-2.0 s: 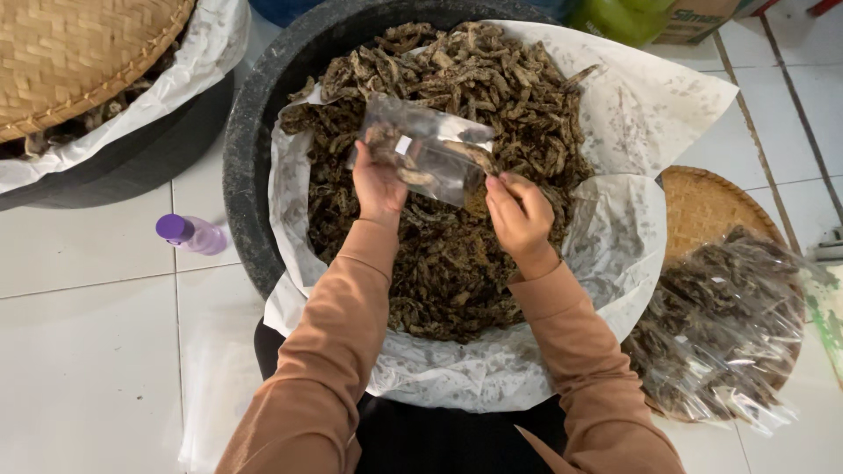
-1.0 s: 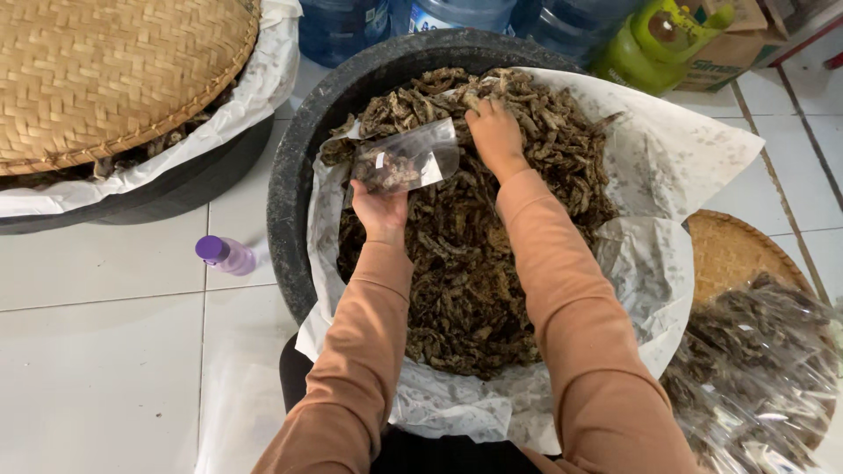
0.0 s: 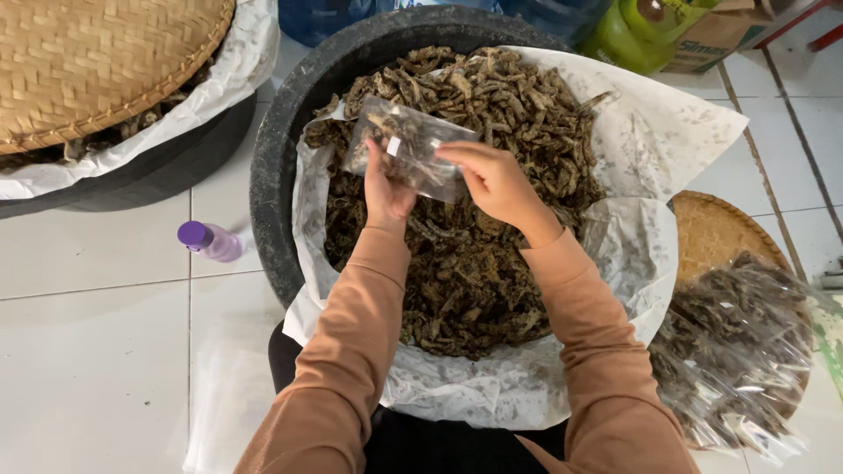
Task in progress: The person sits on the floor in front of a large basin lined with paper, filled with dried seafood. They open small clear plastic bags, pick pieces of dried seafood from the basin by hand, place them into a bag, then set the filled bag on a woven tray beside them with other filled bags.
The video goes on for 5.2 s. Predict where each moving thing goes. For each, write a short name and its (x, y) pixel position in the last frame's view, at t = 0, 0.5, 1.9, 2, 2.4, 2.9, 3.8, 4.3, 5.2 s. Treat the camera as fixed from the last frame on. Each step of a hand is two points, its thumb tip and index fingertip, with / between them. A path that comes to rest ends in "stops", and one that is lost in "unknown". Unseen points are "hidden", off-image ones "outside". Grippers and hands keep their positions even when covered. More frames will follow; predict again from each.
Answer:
clear plastic bag with white label: (411, 149) (390, 144) (427, 156) (429, 158) (392, 155) (372, 144) (403, 156) (402, 148) (423, 141)
pale dried seafood clump: hidden hidden hidden hidden hidden (404, 89) (449, 135) (449, 145) (425, 142)
left hand: (366, 146)/(391, 133) (327, 150)/(346, 125) (371, 149)/(402, 133) (371, 149)/(400, 134) (344, 159)/(364, 139) (327, 168)/(333, 147) (356, 170)/(377, 146) (347, 173)/(368, 151) (372, 136)/(400, 121)
right hand: (467, 165)/(448, 155) (429, 270)/(429, 260) (454, 175)/(444, 156) (454, 176)/(443, 165) (430, 146)/(422, 135) (406, 104)/(413, 80) (447, 164)/(468, 153) (467, 164)/(477, 148) (456, 161)/(457, 156)

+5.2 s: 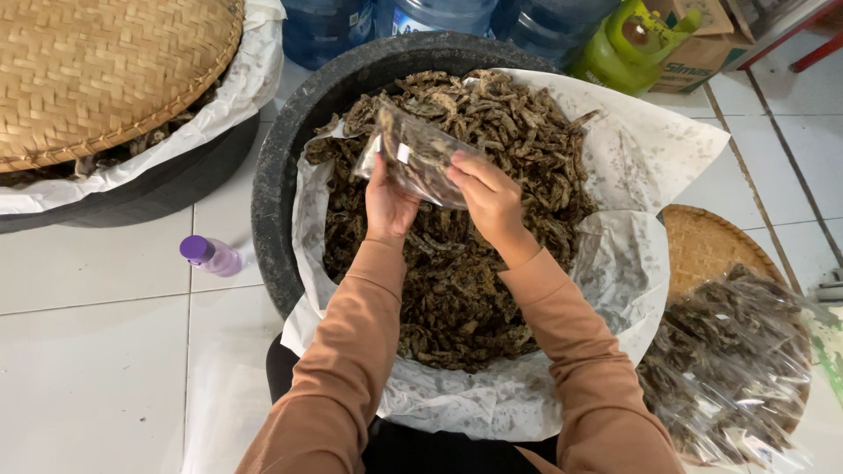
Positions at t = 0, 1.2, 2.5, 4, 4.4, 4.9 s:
clear plastic bag with white label: (419, 157) (404, 158) (689, 347) hidden hidden hidden
clear plastic bag with white label: hidden hidden hidden (442, 177) (451, 210) (494, 223)
left hand: (370, 153)/(397, 139) (394, 156)/(401, 147) (251, 358)/(183, 350) (493, 239)/(458, 207) (526, 340)/(495, 298) (509, 277)/(481, 205)
right hand: (450, 176)/(452, 171) (442, 179)/(427, 158) (690, 326)/(693, 299) (506, 249)/(504, 234) (485, 285)/(486, 254) (457, 230)/(466, 184)

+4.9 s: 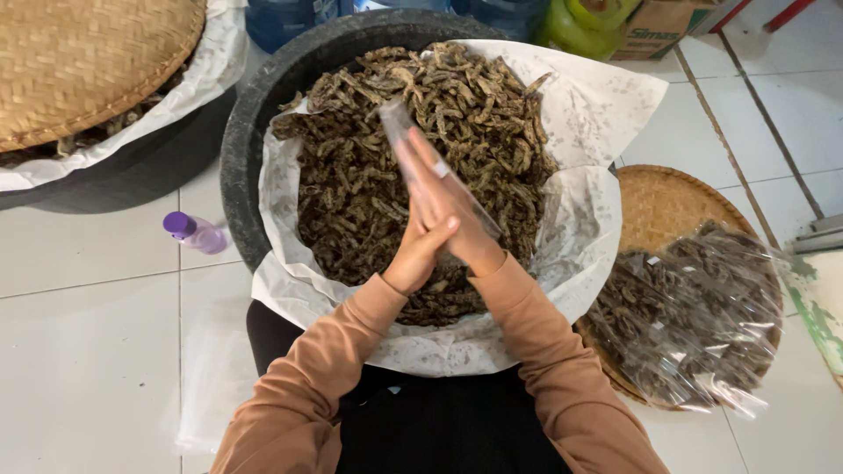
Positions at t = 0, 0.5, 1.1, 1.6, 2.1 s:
clear plastic bag with white label: (437, 174) (265, 119) (319, 146) (347, 137) (351, 140)
handful of dried seafood: hidden hidden hidden (406, 29) (376, 83)
left hand: (446, 217)/(430, 162) (209, 124)/(205, 118) (282, 182)/(316, 171) (298, 166)/(329, 157) (307, 168)/(342, 149)
right hand: (408, 185)/(407, 138) (368, 155)/(348, 125) (330, 104)/(307, 95) (390, 39)/(405, 22) (359, 103)/(374, 88)

